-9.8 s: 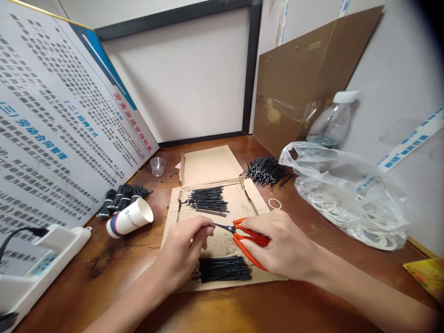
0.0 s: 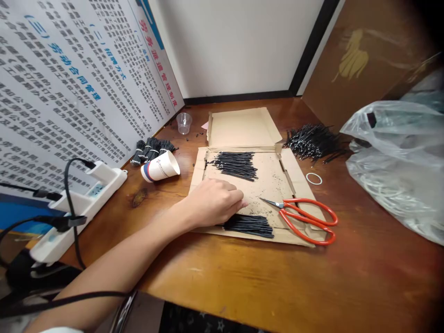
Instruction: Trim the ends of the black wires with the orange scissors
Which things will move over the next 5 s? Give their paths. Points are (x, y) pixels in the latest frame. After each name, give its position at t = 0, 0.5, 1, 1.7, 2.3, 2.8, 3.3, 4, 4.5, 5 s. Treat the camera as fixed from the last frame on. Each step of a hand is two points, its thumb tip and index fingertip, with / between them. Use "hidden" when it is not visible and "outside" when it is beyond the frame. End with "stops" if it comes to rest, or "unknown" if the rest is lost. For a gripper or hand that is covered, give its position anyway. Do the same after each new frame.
orange-handled scissors: (300, 216) (300, 216) (300, 213) (287, 204) (288, 210) stops
left hand: (247, 203)/(231, 208) (258, 221)/(241, 217) (257, 223)/(251, 225) (250, 189)/(252, 195) (248, 193)/(255, 201) (249, 193)/(255, 200) (249, 193)/(249, 200) (249, 190)/(253, 199) (250, 191)/(256, 198) (247, 190)/(257, 196)

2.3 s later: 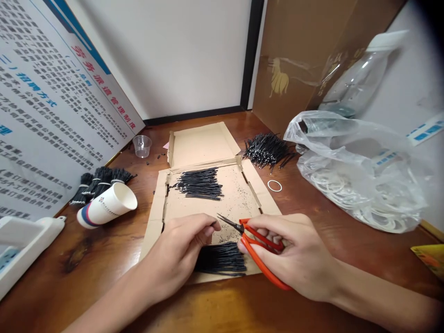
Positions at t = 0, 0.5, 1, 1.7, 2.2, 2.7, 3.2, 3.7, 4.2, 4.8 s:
short black wire: (209, 227) (208, 225) (204, 225) (203, 225) (204, 226) (203, 225) (203, 226) (203, 225) (204, 220) (199, 206)
left hand: (209, 228)/(219, 235) (210, 228)/(219, 233) (210, 228)/(213, 236) (209, 225)/(216, 234) (210, 226)/(219, 231) (207, 225)/(219, 228) (205, 225)/(220, 228) (211, 226)/(220, 232) (200, 219)/(207, 222) (205, 221)/(214, 210)
right hand: (244, 241)/(243, 239) (248, 243)/(245, 240) (250, 244)/(246, 239) (253, 242)/(246, 241) (251, 243)/(244, 241) (253, 243)/(246, 241) (251, 244)/(244, 241) (250, 242)/(243, 237) (249, 233)/(242, 230) (248, 235)/(245, 236)

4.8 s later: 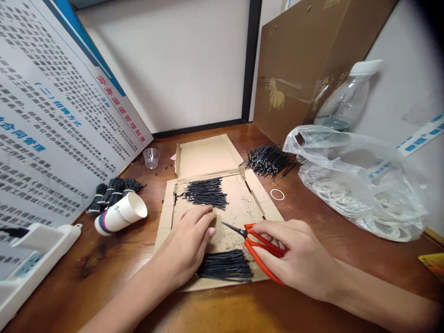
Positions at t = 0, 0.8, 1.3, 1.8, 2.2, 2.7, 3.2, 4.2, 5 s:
short black wire: (207, 215) (205, 208) (206, 204) hidden hidden hidden hidden hidden hidden
short black wire: hidden hidden hidden hidden (221, 257) (214, 235) (208, 228) (209, 230) (209, 233)
left hand: (212, 229)/(220, 218) (214, 230)/(217, 216) (211, 224)/(211, 206) (216, 236)/(222, 235) (219, 254)/(220, 261) (215, 236)/(214, 241) (214, 225)/(213, 228) (214, 227)/(216, 223) (216, 232)/(221, 242)

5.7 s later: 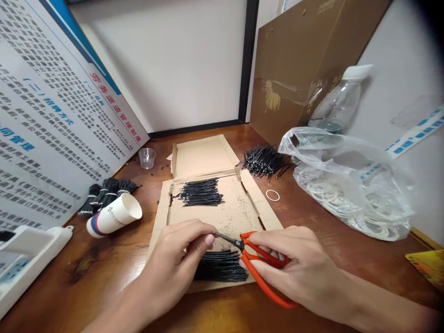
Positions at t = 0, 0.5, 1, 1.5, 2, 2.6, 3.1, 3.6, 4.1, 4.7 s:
orange-handled scissors: (253, 254) (254, 252) (254, 254) (255, 251) (254, 254) (251, 247) stops
short black wire: (207, 236) (207, 236) (207, 235) (206, 233) (208, 235) (198, 222) (201, 214) (202, 206) hidden hidden
left hand: (213, 236)/(220, 243) (213, 235)/(220, 243) (214, 235)/(221, 246) (213, 232)/(219, 239) (213, 235)/(219, 246) (197, 222)/(203, 227) (202, 226)/(209, 224) (208, 230)/(212, 213) (207, 231)/(214, 234) (209, 244)/(212, 255)
right hand: (252, 254)/(242, 249) (251, 254)/(244, 246) (251, 253)/(243, 248) (252, 250)/(245, 243) (252, 253)/(244, 250) (250, 248)/(243, 242) stops

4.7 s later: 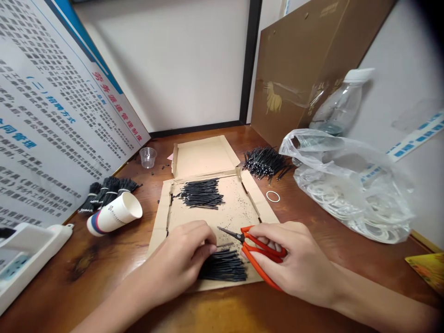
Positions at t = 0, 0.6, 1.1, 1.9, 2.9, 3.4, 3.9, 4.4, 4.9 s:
short black wire: (214, 247) (208, 232) (209, 234) (207, 233) (208, 233) (209, 236) (209, 236) stops
left hand: (210, 244)/(213, 255) (208, 234)/(220, 236) (211, 237)/(223, 240) (210, 235)/(222, 236) (211, 234)/(218, 243) (212, 237)/(218, 247) (211, 237)/(218, 247) (212, 237)/(219, 247) (212, 239)/(220, 251)
right hand: (251, 245)/(245, 243) (252, 249)/(245, 244) (254, 253)/(246, 250) (254, 251)/(248, 251) (255, 252)/(245, 248) (254, 253)/(243, 249) (255, 254)/(242, 250) (255, 253)/(246, 251) (258, 247)/(250, 245)

